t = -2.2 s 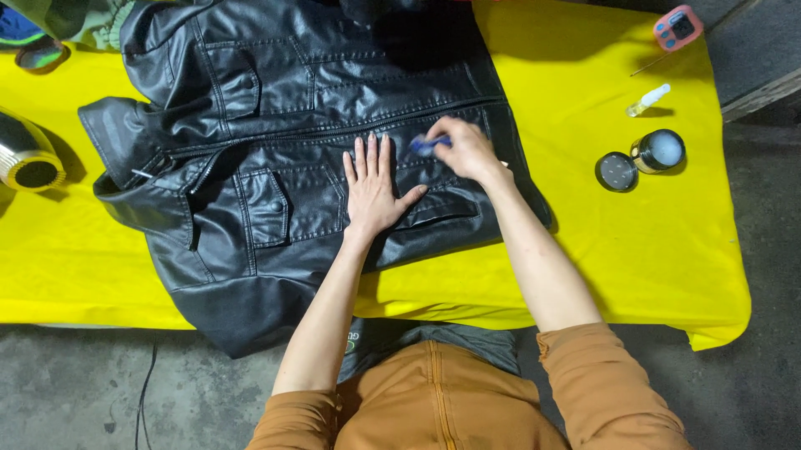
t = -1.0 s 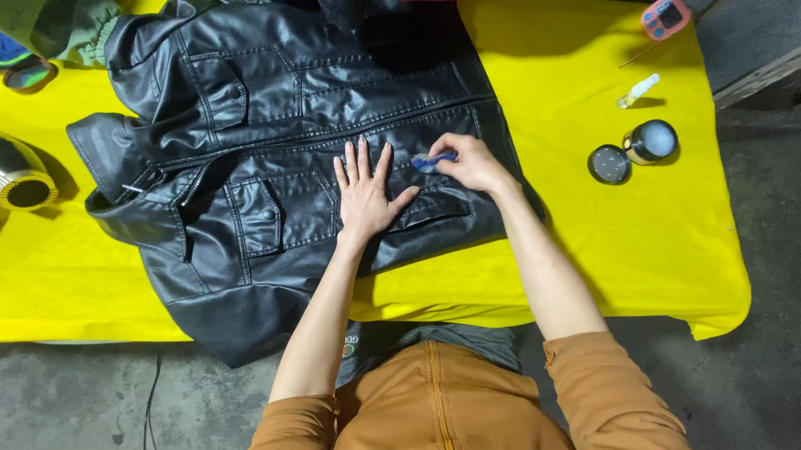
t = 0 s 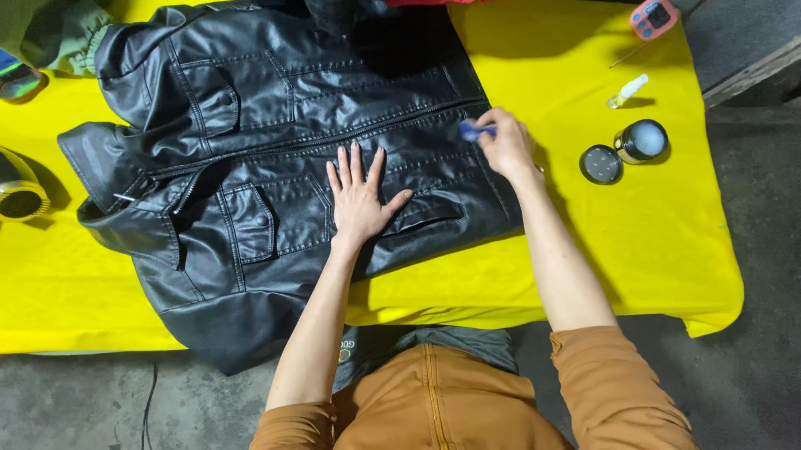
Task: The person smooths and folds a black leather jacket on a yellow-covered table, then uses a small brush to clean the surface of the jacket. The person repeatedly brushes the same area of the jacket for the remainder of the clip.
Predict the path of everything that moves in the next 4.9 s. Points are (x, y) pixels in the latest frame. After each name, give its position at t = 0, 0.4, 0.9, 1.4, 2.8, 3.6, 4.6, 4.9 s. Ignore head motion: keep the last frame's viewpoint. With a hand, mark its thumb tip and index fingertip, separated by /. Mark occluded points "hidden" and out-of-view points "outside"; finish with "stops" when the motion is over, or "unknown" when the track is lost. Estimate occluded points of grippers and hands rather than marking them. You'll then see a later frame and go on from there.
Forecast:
small blue brush: (477, 130) (467, 127) (430, 139) (400, 158) (446, 137) (428, 138) (407, 159) (411, 143)
right hand: (481, 136)/(478, 124) (472, 132)/(469, 121) (436, 144)/(429, 132) (407, 161)/(397, 152) (454, 143)/(446, 133) (436, 144)/(428, 133) (413, 164)/(406, 153) (419, 148)/(412, 137)

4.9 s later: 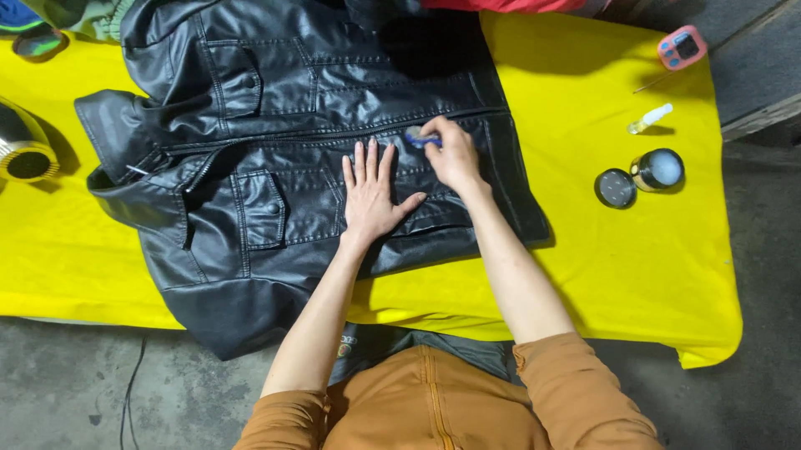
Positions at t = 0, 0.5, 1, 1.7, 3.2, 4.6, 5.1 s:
small blue brush: (422, 139) (411, 152) (435, 143) (451, 135) (442, 141) (437, 153) (454, 158)
right hand: (429, 145)/(423, 133) (419, 158)/(413, 148) (440, 152)/(441, 140) (456, 150)/(455, 137) (445, 152)/(439, 134) (440, 163)/(436, 148) (458, 170)/(452, 149)

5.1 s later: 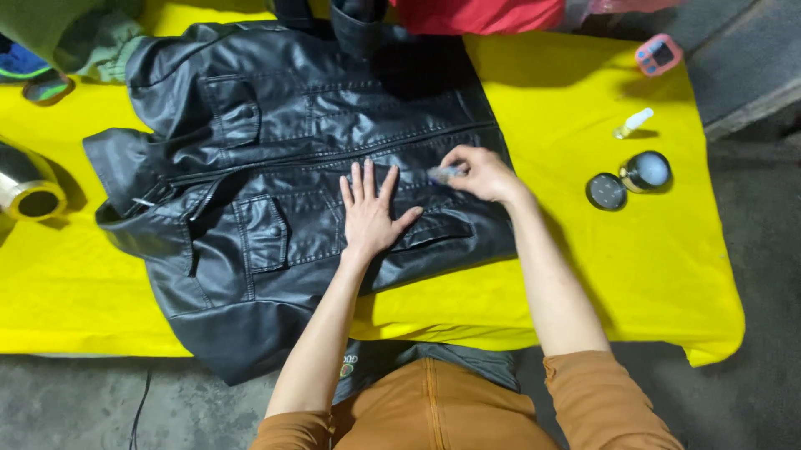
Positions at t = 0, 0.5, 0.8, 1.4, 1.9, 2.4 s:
small blue brush: (446, 172) (667, 157) (657, 163) (655, 166) (445, 161) (440, 152)
right hand: (451, 183)/(443, 164) (662, 163)/(672, 148) (654, 169)/(663, 156) (658, 173)/(659, 162) (446, 170)/(444, 152) (442, 164)/(439, 149)

